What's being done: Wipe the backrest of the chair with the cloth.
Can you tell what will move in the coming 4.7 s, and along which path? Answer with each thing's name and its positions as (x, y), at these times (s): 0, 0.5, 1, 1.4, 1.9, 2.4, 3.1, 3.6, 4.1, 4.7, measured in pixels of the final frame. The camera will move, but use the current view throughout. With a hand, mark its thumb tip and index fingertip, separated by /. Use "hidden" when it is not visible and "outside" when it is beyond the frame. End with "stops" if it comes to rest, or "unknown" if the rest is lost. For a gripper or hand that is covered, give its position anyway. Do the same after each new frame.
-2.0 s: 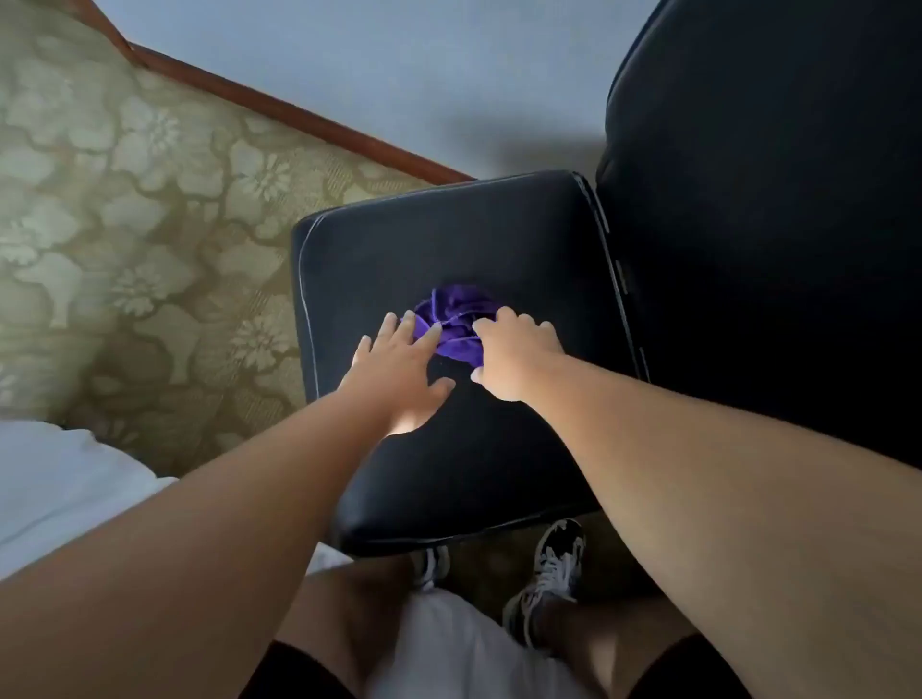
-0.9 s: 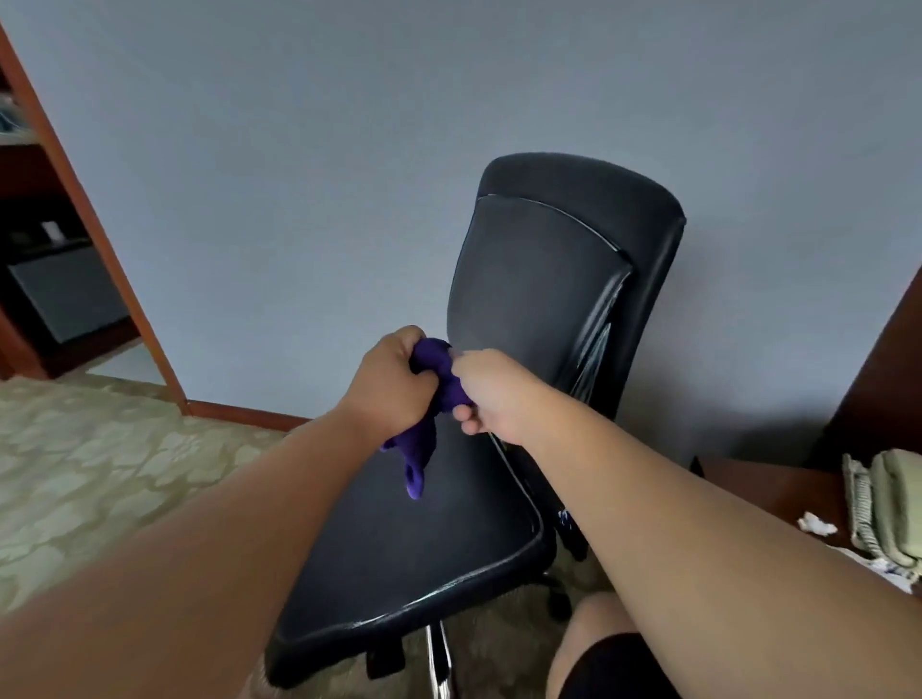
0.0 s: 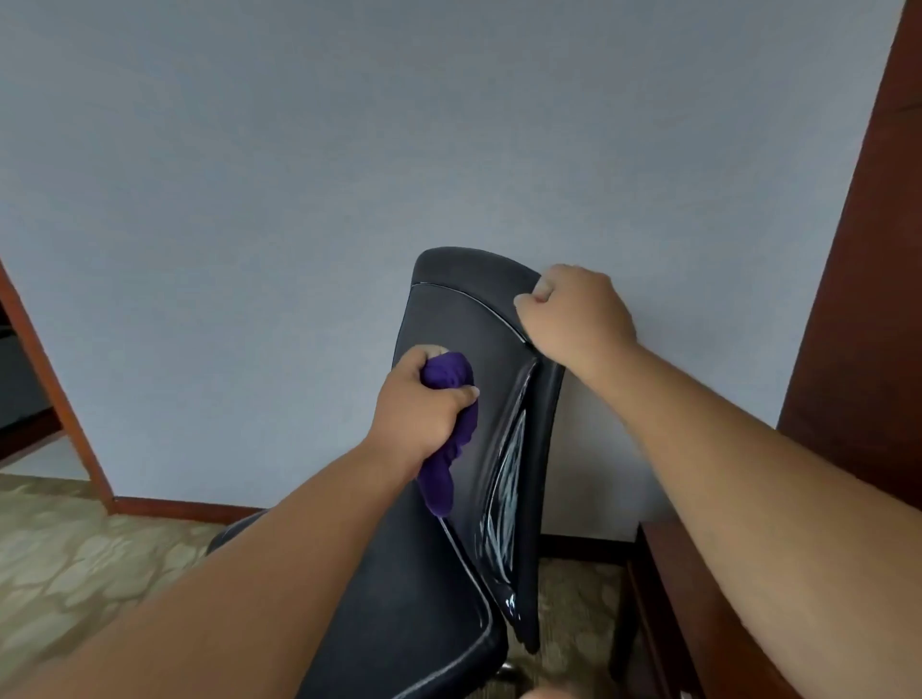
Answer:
purple cloth: (452, 414) (501, 405) (548, 349) (525, 400) (471, 478) (484, 457) (497, 431) (503, 370) (502, 350) (507, 350)
black leather office chair: (487, 425) (457, 439) (455, 431) (450, 435) (457, 410) (461, 420) (454, 413) (447, 417) stops
left hand: (475, 391)/(455, 368) (528, 336)/(487, 335) (556, 352)/(550, 335) (540, 340)/(524, 347) (481, 442)/(469, 437) (493, 446)/(485, 432) (504, 397)/(491, 405) (519, 356)/(502, 360) (506, 354)/(487, 348) (509, 356)/(500, 346)
right hand: (532, 297)/(544, 313) (547, 249)/(561, 310) (545, 295)/(556, 328) (543, 300)/(545, 334) (504, 315)/(557, 305) (520, 310)/(563, 306) (522, 310)/(562, 301) (524, 313)/(559, 311) (529, 316)/(560, 311) (531, 312)/(558, 312)

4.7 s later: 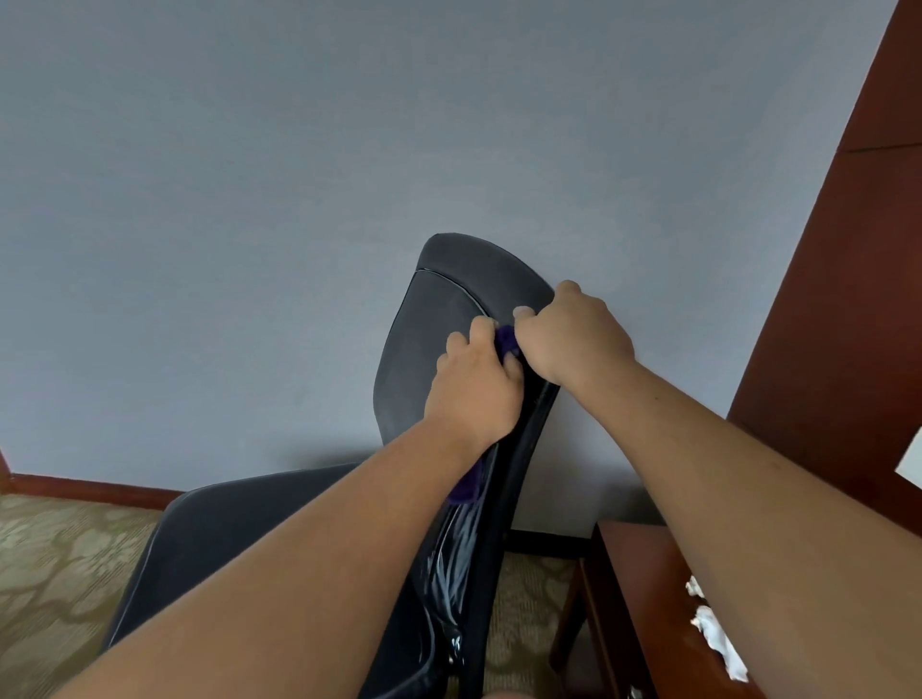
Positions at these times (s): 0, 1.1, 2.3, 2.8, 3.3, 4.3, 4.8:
purple cloth: (504, 343) (478, 439) (470, 454) (463, 470) (478, 439) (455, 462) (441, 471)
black leather office chair: (415, 408) (420, 410) (425, 410) (434, 413) (422, 414) stops
left hand: (507, 350)/(496, 339) (494, 439)/(493, 413) (484, 454)/(469, 420) (475, 494)/(467, 445) (486, 452)/(473, 409) (464, 477)/(453, 426) (457, 464)/(447, 433)
right hand: (532, 305)/(558, 308) (533, 305)/(557, 304) (531, 305)/(555, 302) (532, 309)/(554, 308) (529, 316)/(553, 314) (511, 326)/(538, 320) (470, 387)/(483, 407)

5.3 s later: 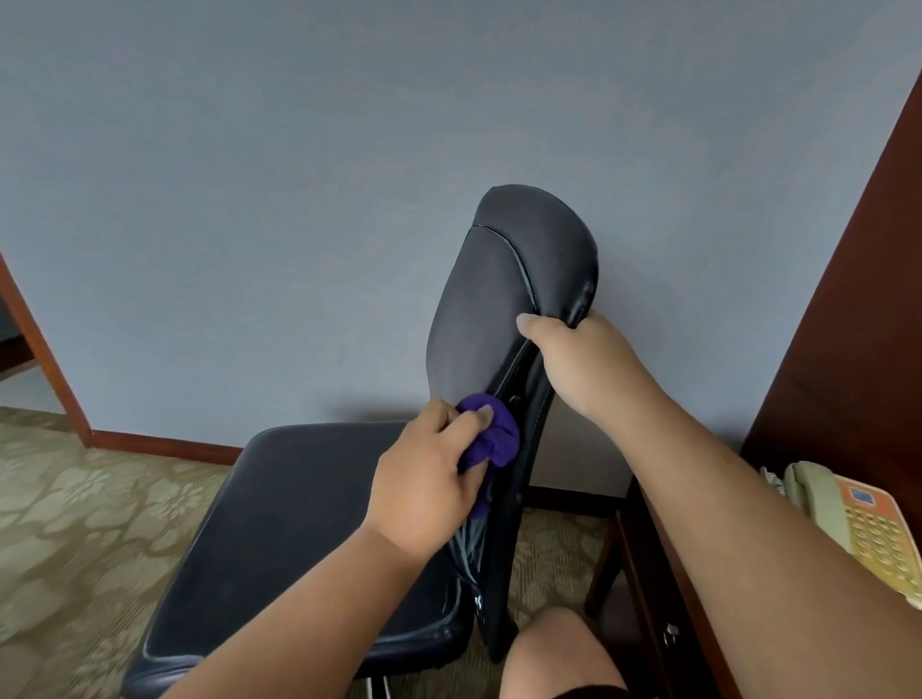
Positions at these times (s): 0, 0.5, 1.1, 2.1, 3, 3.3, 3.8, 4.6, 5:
purple cloth: (490, 437) (518, 415) (492, 470) (503, 455) (517, 416) (488, 483) (499, 421) (521, 435) (477, 482)
black leather office chair: (467, 378) (468, 368) (468, 386) (461, 387) (455, 377) (456, 396) (457, 376) (458, 373) (456, 396)
left hand: (483, 461)/(490, 410) (516, 411)/(519, 364) (477, 493)/(501, 443) (487, 467)/(501, 416) (499, 431)/(513, 378) (466, 505)/(489, 462) (483, 433)/(494, 386) (515, 420)/(511, 370) (470, 505)/(471, 442)

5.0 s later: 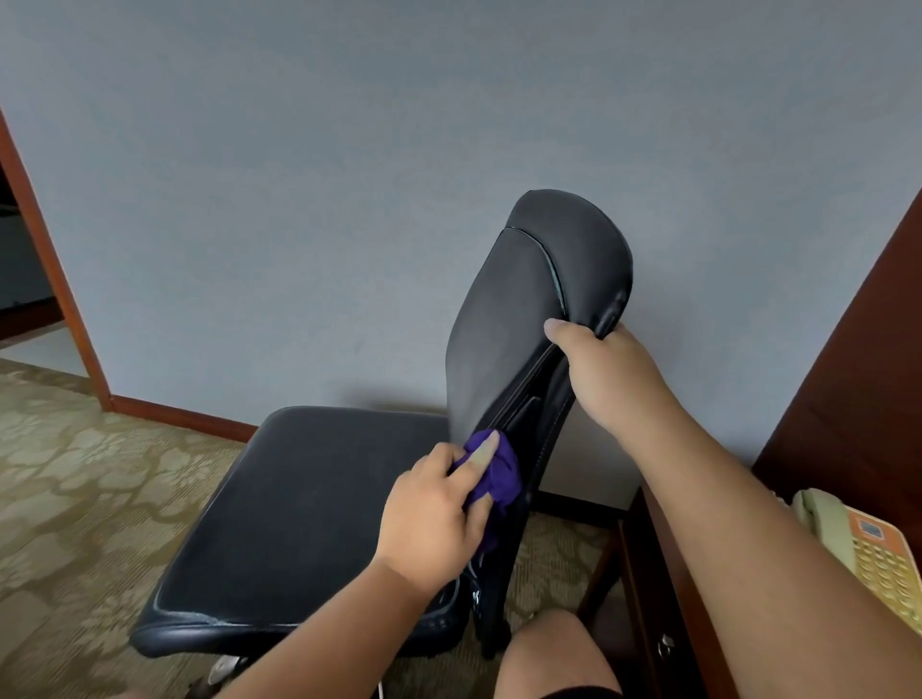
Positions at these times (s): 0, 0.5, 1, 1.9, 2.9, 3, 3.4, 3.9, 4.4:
purple cloth: (494, 474) (529, 442) (489, 467) (550, 423) (545, 433) (538, 440) (496, 485) (529, 448) (505, 416)
black leather office chair: (483, 389) (482, 385) (476, 395) (472, 392) (477, 387) (476, 390) (476, 394) (476, 388) (474, 364)
left hand: (486, 495)/(492, 435) (519, 451)/(526, 390) (494, 472)/(482, 425) (554, 439)/(550, 406) (537, 458)/(536, 425) (530, 467)/(530, 438) (490, 510)/(486, 486) (518, 467)/(516, 442) (514, 422)/(499, 400)

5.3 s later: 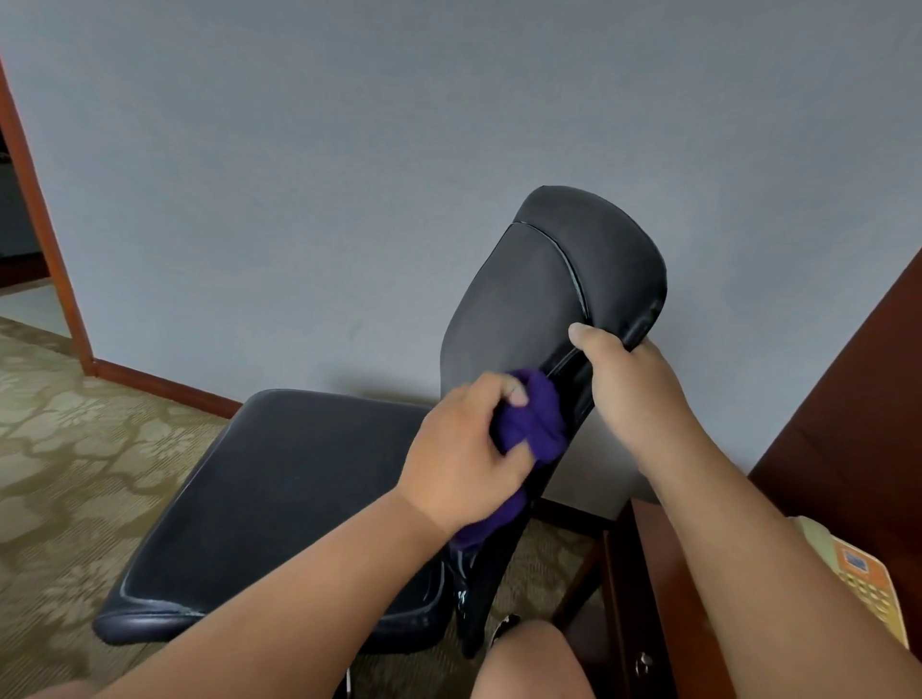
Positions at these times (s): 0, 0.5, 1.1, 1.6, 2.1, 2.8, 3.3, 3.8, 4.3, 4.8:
purple cloth: (529, 427) (499, 448) (477, 404) (460, 491) (527, 416) (497, 455) (506, 509) (544, 453) (500, 536) (537, 472)
black leather office chair: (483, 370) (483, 378) (492, 378) (492, 394) (493, 370) (489, 389) (487, 396) (483, 388) (484, 398) (485, 401)
left hand: (531, 441)/(524, 406) (505, 457)/(493, 424) (481, 397)/(467, 371) (469, 499)/(453, 467) (536, 429)/(519, 398) (505, 477)/(494, 437) (495, 533)/(507, 501) (541, 468)/(547, 434) (478, 544)/(495, 516) (526, 486)/(530, 452)
right hand: (582, 323)/(586, 322) (583, 322)/(589, 318) (582, 322)/(585, 315) (580, 323)/(578, 327) (580, 324)/(583, 319) (530, 374)/(536, 366) (543, 391)/(554, 363) (542, 385)/(541, 373) (540, 382)/(549, 361) (537, 389)/(550, 366)

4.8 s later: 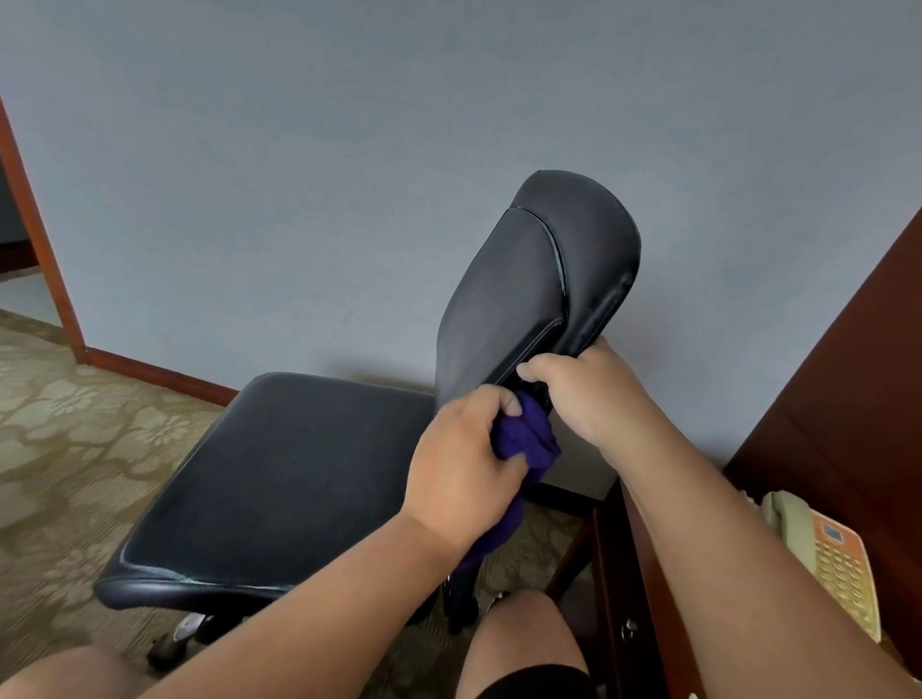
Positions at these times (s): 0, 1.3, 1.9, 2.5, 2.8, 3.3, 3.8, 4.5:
purple cloth: (524, 441) (484, 523) (494, 483) (497, 448) (455, 492) (519, 420) (447, 494) (512, 361)
left hand: (515, 455)/(517, 422) (462, 536)/(481, 504) (475, 516)/(497, 479) (492, 476)/(497, 434) (448, 518)/(454, 486) (512, 445)/(517, 407) (436, 524)/(448, 493) (523, 384)/(515, 349)

